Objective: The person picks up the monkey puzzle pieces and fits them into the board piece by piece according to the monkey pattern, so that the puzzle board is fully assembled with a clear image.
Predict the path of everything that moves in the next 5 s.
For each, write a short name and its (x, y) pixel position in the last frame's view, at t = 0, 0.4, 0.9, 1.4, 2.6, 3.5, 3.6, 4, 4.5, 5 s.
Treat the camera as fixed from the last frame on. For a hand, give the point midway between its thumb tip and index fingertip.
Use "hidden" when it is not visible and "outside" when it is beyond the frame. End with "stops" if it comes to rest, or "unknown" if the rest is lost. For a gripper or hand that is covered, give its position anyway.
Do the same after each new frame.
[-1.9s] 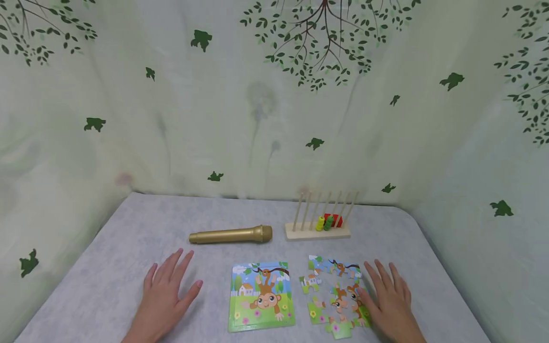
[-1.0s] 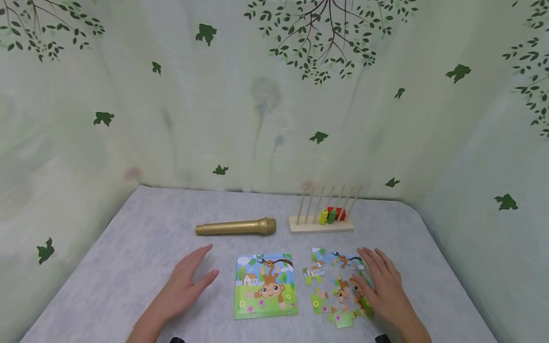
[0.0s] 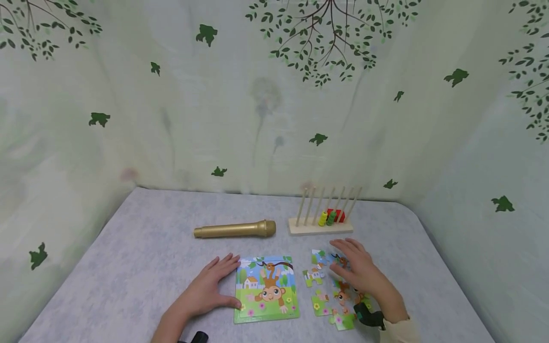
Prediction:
corner puzzle piece with sky and cloud: (319, 257) (319, 257) (319, 257) (319, 259) (315, 256) (309, 253) (309, 253) (305, 253) (296, 253) (286, 251)
right hand: (323, 253) (315, 253) (312, 258) (311, 259) (308, 258) (302, 256) (301, 256) (299, 255) (290, 255) (280, 254)

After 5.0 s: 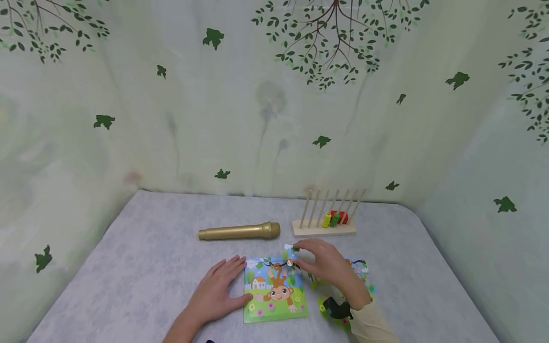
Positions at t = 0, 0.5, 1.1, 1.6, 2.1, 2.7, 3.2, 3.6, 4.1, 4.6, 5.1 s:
corner puzzle piece with sky and cloud: (291, 252) (281, 254) (273, 258) (265, 263) (260, 269) (255, 270) stops
right hand: (285, 255) (275, 255) (268, 259) (259, 266) (254, 272) stops

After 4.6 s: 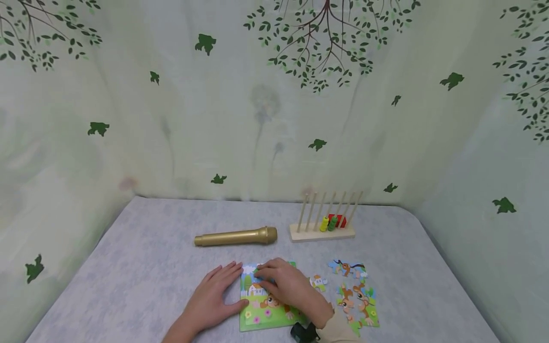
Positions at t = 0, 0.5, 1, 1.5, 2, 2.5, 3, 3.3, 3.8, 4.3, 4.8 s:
right hand: (249, 280) (248, 280) (249, 279) (252, 273) (266, 272) (276, 268) (285, 267) (293, 270) (304, 270) (312, 267) (320, 262)

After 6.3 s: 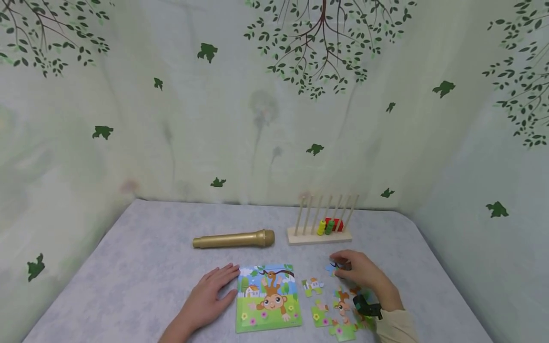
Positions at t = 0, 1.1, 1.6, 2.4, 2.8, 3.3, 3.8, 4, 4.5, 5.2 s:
puzzle piece with branch and monkey tail: (337, 269) (338, 267) (335, 267) (337, 269) (335, 266) (335, 265) (333, 265) (332, 264) (330, 262) (324, 260)

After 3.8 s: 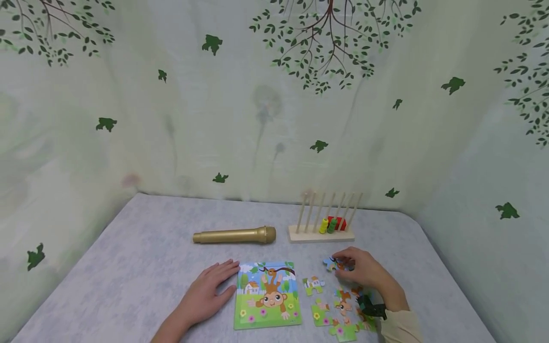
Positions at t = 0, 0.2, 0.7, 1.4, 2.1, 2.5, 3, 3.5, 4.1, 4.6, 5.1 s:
puzzle piece with branch and monkey tail: (335, 264) (334, 263) (332, 261) (325, 259) (314, 263) (306, 264) (296, 266) (287, 269) (274, 273) (269, 274) (268, 273)
right hand: (325, 265) (324, 264) (321, 262) (316, 260) (302, 264) (295, 264) (287, 266) (279, 268) (265, 274) (261, 273) (260, 276)

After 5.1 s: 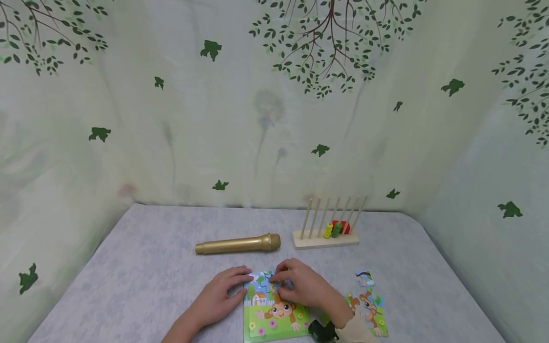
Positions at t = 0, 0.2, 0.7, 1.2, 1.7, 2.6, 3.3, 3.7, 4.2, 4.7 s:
right hand: (266, 285) (265, 286) (265, 287) (266, 287) (280, 279) (309, 276) (334, 268) (340, 270) (344, 274) (346, 277)

